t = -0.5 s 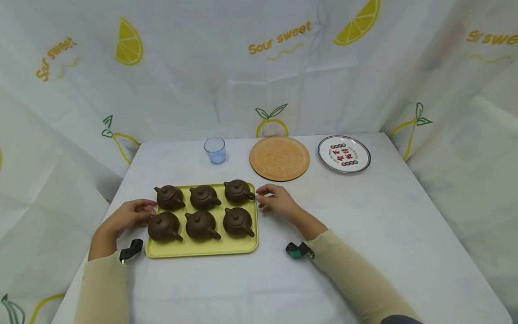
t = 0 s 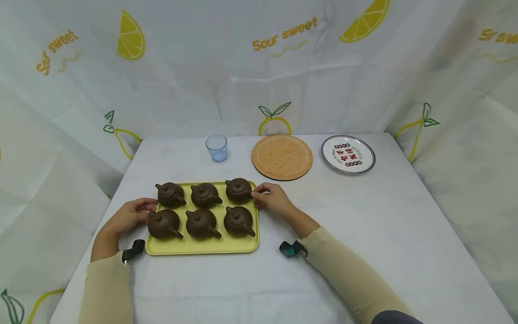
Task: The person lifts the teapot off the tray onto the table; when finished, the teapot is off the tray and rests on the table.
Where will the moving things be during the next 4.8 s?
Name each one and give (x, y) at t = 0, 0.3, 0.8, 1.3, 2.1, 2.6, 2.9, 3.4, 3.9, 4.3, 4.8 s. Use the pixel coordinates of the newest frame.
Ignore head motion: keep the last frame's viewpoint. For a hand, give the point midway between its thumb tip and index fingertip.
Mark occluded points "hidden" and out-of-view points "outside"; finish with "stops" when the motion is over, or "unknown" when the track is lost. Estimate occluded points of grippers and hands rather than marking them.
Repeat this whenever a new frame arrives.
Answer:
small brown clay teapot: (239, 190) (239, 191) (239, 191) (263, 189) (286, 189) stops
small brown clay teapot: (239, 221) (239, 221) (239, 221) (239, 221) (239, 221) (239, 221) (239, 221) (239, 221) (239, 220) (239, 220) (248, 210)
right hand: (258, 195) (257, 196) (259, 197) (283, 197) (306, 196) (307, 196) (307, 193) (269, 218) (255, 233) (258, 234) (268, 222)

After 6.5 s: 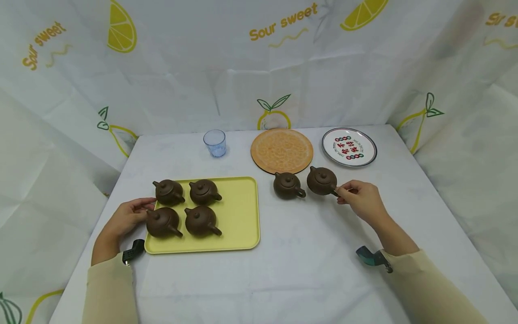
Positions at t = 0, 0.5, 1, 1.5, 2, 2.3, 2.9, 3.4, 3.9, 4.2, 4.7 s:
round brown clay teapot: (201, 221) (201, 221) (201, 221) (201, 221) (201, 221) (201, 221) (201, 221) (200, 221) (202, 222) (211, 217) (243, 196)
right hand: (345, 191) (342, 192) (342, 192) (344, 184) (303, 190) (273, 204) (228, 233) (219, 237) (224, 235) (234, 230) (268, 210)

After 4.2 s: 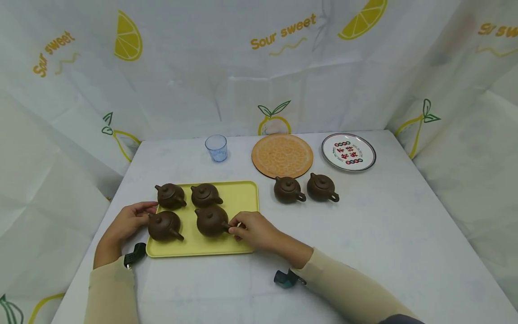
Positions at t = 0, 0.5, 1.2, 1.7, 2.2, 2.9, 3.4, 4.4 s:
round brown clay teapot: (212, 221) (244, 199) (302, 182) (338, 177) (354, 179) (354, 185) stops
right hand: (235, 232) (269, 212) (328, 197) (364, 192) (380, 195) (379, 196) (380, 198) (295, 194)

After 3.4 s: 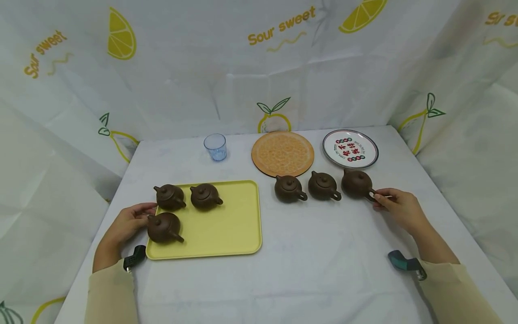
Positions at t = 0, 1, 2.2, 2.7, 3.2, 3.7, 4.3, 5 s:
small brown clay teapot: (205, 196) (205, 196) (204, 196) (206, 197) (217, 193) (243, 197) (271, 211) (286, 222)
right hand: (382, 196) (296, 194) (222, 203) (221, 204) (236, 200) (262, 204) (293, 219) (309, 234)

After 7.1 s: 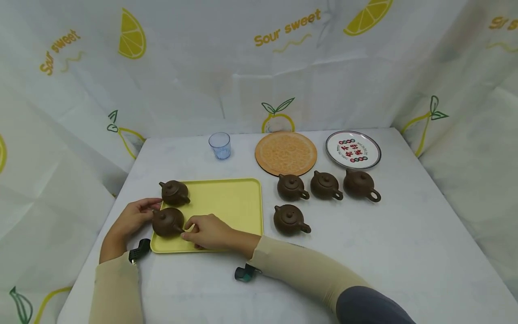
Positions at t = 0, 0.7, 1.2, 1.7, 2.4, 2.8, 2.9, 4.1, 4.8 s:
round brown clay teapot: (168, 222) (170, 223) (175, 226) (193, 224) (235, 210) (269, 200) (273, 199) (326, 211) (331, 216)
right hand: (188, 236) (187, 236) (198, 236) (218, 234) (264, 218) (299, 209) (304, 209) (355, 224) (360, 229)

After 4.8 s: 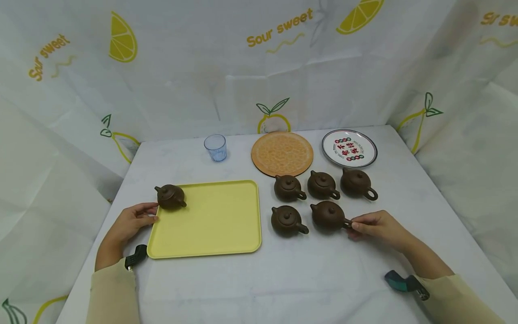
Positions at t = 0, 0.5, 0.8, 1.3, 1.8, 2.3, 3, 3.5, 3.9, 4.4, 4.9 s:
small brown clay teapot: (170, 197) (170, 197) (170, 197) (170, 197) (170, 197) (170, 197) (170, 197) (170, 197) (172, 197) (174, 191) (187, 186)
right hand: (358, 228) (358, 229) (358, 229) (357, 211) (294, 195) (216, 206) (185, 200) (183, 205) (186, 205) (190, 198) (206, 193)

